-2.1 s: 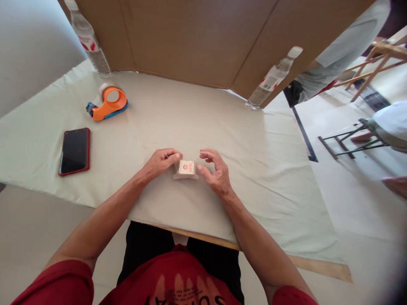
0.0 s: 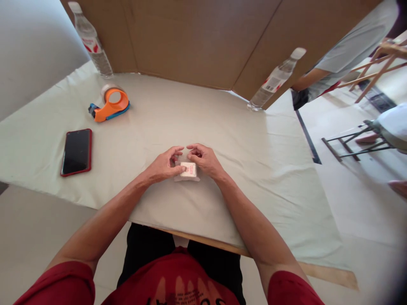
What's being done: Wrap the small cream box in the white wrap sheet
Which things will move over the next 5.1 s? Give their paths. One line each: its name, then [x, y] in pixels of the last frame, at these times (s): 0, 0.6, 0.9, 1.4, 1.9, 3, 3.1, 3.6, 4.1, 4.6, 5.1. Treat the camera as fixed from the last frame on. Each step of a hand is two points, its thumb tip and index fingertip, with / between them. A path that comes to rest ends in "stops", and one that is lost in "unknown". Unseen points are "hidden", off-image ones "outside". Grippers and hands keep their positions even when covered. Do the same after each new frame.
left hand: [185, 168]/[183, 149] [186, 168]/[188, 153] [187, 169]/[189, 153] [186, 168]/[191, 157] [187, 169]/[191, 161] [186, 169]/[190, 158] [186, 168]/[190, 159] [186, 169]/[188, 155] [177, 152]/[176, 146] [183, 166]/[182, 153] [186, 173]/[186, 150]
right hand: [189, 155]/[186, 149] [188, 158]/[186, 153] [190, 159]/[186, 154] [189, 160]/[185, 157] [186, 170]/[183, 159] [184, 177]/[179, 161] [184, 177]/[179, 160] [184, 177]/[181, 160] [203, 159]/[206, 143] [188, 175]/[187, 153] [196, 166]/[194, 158]

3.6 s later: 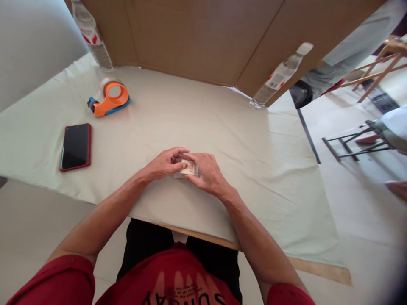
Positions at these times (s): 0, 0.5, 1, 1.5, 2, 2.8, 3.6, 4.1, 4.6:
small cream box with red logo: [189, 168] [188, 167] [189, 166] [189, 169] [187, 169] [189, 168] [185, 180] [187, 182] [186, 178]
left hand: [187, 166]/[190, 152] [179, 149]/[178, 143] [184, 163]/[183, 150] [187, 170]/[188, 147] [186, 174]/[192, 148] [185, 173]/[191, 146] [189, 162]/[190, 158] [185, 160]/[191, 153] [183, 158]/[189, 151]
right hand: [185, 174]/[182, 157] [204, 156]/[208, 140] [189, 172]/[188, 150] [198, 163]/[195, 155] [195, 165]/[189, 167] [196, 159]/[195, 156] [209, 148]/[207, 152] [198, 156]/[200, 157] [197, 158]/[197, 156]

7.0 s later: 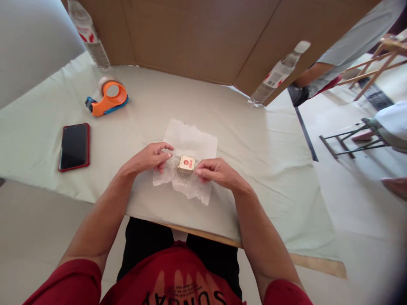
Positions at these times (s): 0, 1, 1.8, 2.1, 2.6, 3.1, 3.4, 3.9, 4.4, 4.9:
small cream box with red logo: [186, 164] [186, 164] [186, 164] [200, 159] [223, 149] [187, 161] [187, 161] [187, 161] [187, 159] [187, 164]
white wrap sheet: [187, 161] [189, 159] [187, 159] [187, 159] [187, 159] [187, 159] [187, 159] [187, 151] [187, 147] [188, 150]
left hand: [173, 156]/[175, 152] [186, 180]/[188, 150] [184, 180]/[185, 151] [183, 182]/[185, 152] [184, 181]/[186, 149] [178, 177]/[185, 148] [177, 174]/[184, 149] [181, 162]/[184, 149] [184, 159]/[183, 159] [184, 159]/[182, 161]
right hand: [195, 172]/[197, 178] [228, 159]/[223, 156] [195, 162]/[196, 143] [220, 162]/[223, 145] [223, 158]/[226, 144] [192, 170]/[190, 153] [195, 171]/[195, 156] [197, 173]/[194, 175] [190, 159]/[193, 161] [192, 159]/[192, 161]

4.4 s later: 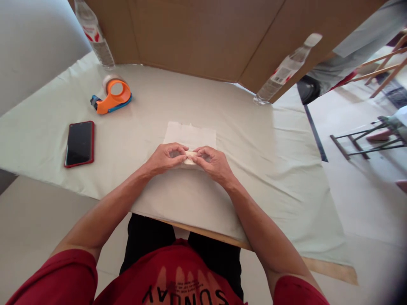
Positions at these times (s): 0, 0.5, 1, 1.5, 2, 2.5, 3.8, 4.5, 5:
white wrap sheet: [189, 145] [190, 148] [190, 148] [187, 149] [188, 150] [190, 150] [201, 153] stops
left hand: [186, 157]/[185, 157] [186, 157]/[184, 159] [183, 157]/[181, 154] [169, 157]/[163, 152] [174, 158]/[160, 157] [178, 160]/[172, 158] [185, 159]/[190, 155] stops
right hand: [192, 157]/[196, 160] [194, 157]/[195, 159] [185, 165]/[186, 163] [184, 165]/[184, 161] [183, 165]/[183, 160] [182, 166]/[182, 160] [218, 169]/[221, 161] [205, 164]/[209, 164] [205, 160]/[213, 149]

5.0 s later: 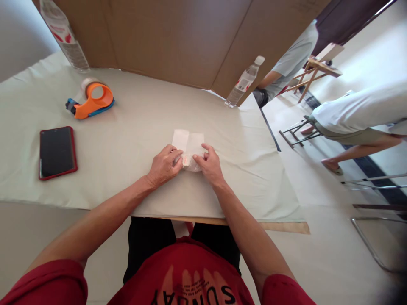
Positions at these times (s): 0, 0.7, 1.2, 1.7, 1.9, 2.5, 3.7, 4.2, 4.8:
left hand: [180, 158]/[183, 154] [181, 159]/[184, 154] [182, 159]/[186, 156] [181, 157]/[175, 159] [182, 158]/[176, 161] [182, 158]/[182, 156] [184, 159]/[188, 154] [184, 159]/[189, 155] [183, 158]/[186, 154]
right hand: [195, 156]/[200, 146] [190, 155]/[196, 141] [188, 153]/[191, 141] [186, 165]/[182, 145] [187, 166]/[182, 145] [191, 156]/[182, 151] [184, 140]/[188, 142] [181, 138]/[184, 140] [178, 129]/[181, 132]

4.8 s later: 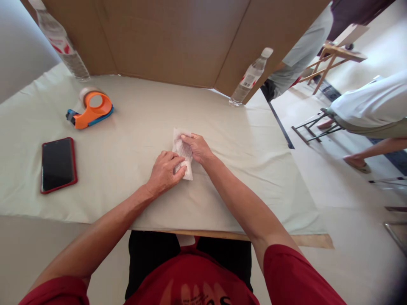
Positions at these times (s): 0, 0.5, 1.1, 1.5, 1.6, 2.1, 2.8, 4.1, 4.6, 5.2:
small cream box with red logo: [183, 169] [183, 169] [180, 171] [178, 173] [179, 172] [179, 169] [184, 176] [182, 175] [182, 175] [185, 177]
white wrap sheet: [182, 154] [183, 159] [182, 166] [181, 170] [181, 169] [180, 164] [183, 170] [182, 171] [182, 171] [183, 174]
left hand: [184, 165]/[186, 160] [180, 165]/[173, 152] [180, 165]/[182, 160] [180, 179]/[182, 154] [181, 176]/[182, 155] [181, 165]/[180, 160] [186, 175]/[187, 161] [184, 172]/[185, 164] [184, 173]/[184, 166] [184, 175]/[187, 168]
right hand: [177, 134]/[180, 138] [181, 142]/[180, 145] [181, 167]/[172, 164] [181, 168]/[173, 165] [181, 169]/[173, 165] [180, 168]/[175, 156] [185, 171]/[180, 161] [185, 170]/[185, 155] [186, 170]/[185, 157] [188, 162]/[185, 164]

